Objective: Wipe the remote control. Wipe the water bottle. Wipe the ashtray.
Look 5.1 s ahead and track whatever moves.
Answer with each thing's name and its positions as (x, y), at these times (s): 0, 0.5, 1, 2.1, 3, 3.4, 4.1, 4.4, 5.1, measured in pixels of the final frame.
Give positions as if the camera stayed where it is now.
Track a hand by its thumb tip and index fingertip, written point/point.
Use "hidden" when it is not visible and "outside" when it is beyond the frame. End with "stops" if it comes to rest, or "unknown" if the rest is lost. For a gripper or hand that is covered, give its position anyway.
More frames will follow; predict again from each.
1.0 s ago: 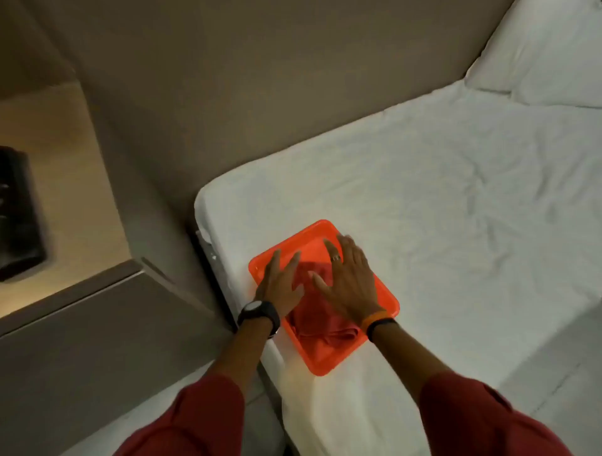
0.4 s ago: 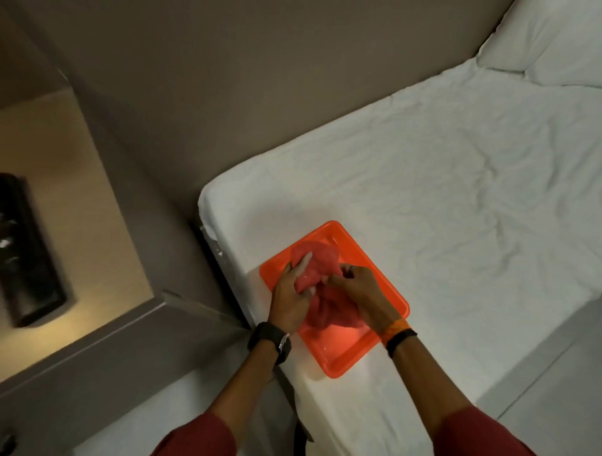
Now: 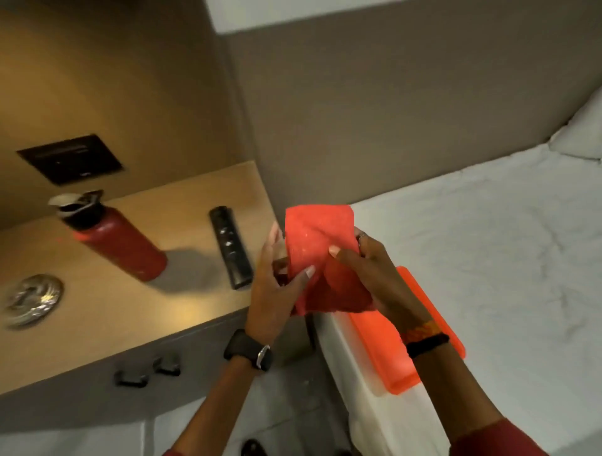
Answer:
red cloth rag: (323, 256) (224, 210) (228, 255) (252, 258) (70, 262) (119, 234) (87, 261) (134, 271) (101, 344)
black remote control: (230, 247) (230, 247) (230, 247) (213, 239) (207, 249) stops
red water bottle with black cap: (115, 240) (115, 240) (115, 240) (115, 240) (87, 307) (87, 270) (94, 249) (105, 249) (105, 244)
left hand: (313, 269)/(278, 224) (249, 281)/(184, 239) (243, 277)/(183, 240) (205, 245)/(205, 241) (56, 338)/(37, 315) (31, 287)/(2, 258) (43, 219)/(45, 239) (45, 210)/(44, 226) (81, 219)/(80, 181)
right hand: (333, 248)/(329, 233) (225, 221)/(207, 210) (243, 268)/(227, 263) (265, 248)/(248, 233) (73, 277)/(70, 270) (129, 222)/(128, 227) (82, 285)/(96, 245) (150, 301)/(133, 266) (98, 325)/(99, 315)

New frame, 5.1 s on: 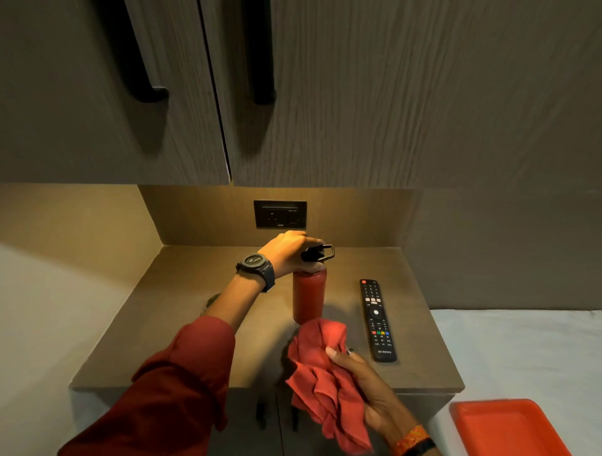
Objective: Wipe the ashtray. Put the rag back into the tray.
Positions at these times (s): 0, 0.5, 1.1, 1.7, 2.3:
red cloth rag: (326, 378) (242, 298) (228, 320) (236, 329) (322, 361)
left hand: (323, 268)/(321, 239) (224, 332)/(192, 294) (218, 334)/(176, 294) (223, 331)/(184, 293) (315, 358)/(312, 333)
right hand: (321, 359)/(310, 349) (240, 283)/(231, 271) (227, 331)/(212, 324) (225, 342)/(218, 328) (328, 349)/(312, 339)

